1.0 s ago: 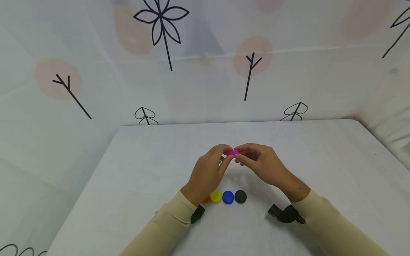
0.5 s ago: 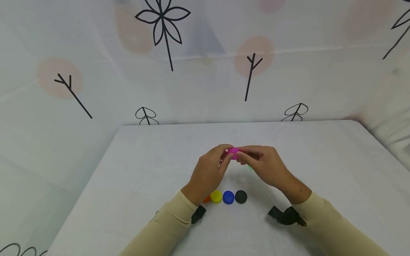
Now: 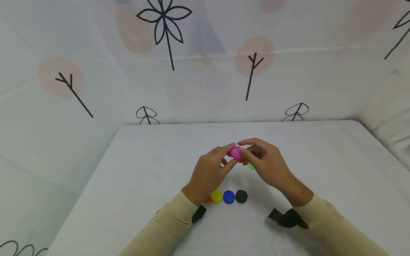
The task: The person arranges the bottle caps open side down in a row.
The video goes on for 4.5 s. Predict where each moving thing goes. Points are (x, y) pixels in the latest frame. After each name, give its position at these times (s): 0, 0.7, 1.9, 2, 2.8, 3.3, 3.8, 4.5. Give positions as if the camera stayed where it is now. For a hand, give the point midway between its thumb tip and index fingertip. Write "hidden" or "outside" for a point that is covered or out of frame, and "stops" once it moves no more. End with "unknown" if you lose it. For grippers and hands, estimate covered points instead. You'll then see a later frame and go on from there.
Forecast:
pink bottle cap: (236, 153) (235, 152) (257, 175) (257, 177) (256, 188) (254, 194) stops
left hand: (243, 155) (240, 156) (261, 179) (261, 181) (259, 190) (257, 198) stops
right hand: (245, 150) (241, 156) (263, 179) (263, 181) (262, 192) (261, 197) stops

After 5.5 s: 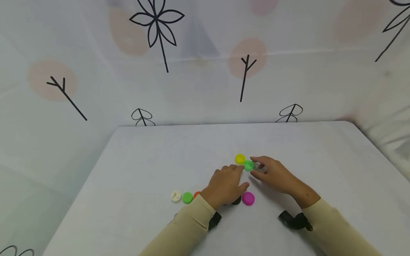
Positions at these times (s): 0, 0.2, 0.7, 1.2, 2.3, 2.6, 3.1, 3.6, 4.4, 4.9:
light green bottle cap: (249, 166) (249, 166) (246, 171) (247, 173) (246, 165) (245, 163) (246, 163) (248, 161) (256, 167) (261, 178)
left hand: (251, 177) (252, 178) (252, 181) (252, 182) (252, 166) (253, 164) (253, 161) (256, 163) (261, 169) (264, 181)
right hand: (257, 166) (256, 169) (254, 173) (255, 174) (252, 166) (253, 165) (254, 162) (256, 160) (262, 170) (268, 181)

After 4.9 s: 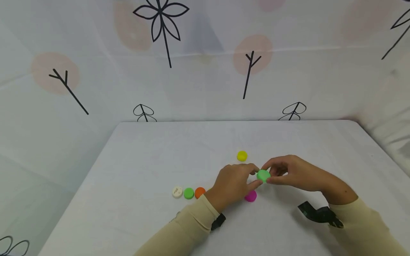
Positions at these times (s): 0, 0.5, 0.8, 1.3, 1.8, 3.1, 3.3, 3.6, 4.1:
light green bottle cap: (263, 176) (264, 186) (264, 191) (264, 194) stops
left hand: (267, 178) (267, 187) (266, 193) (267, 199) (268, 199) (244, 158) (245, 157) (245, 160) (244, 163)
right hand: (270, 178) (272, 188) (273, 194) (271, 196) (271, 197) (258, 159) (253, 157) (249, 157) (246, 160)

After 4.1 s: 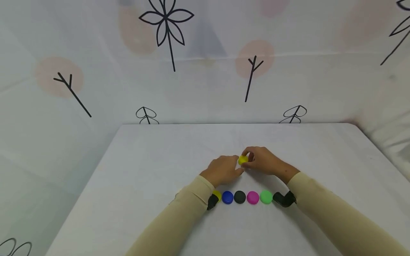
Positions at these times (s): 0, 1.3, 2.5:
yellow bottle cap: (243, 161) (247, 160) (272, 180)
left hand: (247, 165) (252, 162) (276, 182)
right hand: (248, 162) (254, 164) (278, 184)

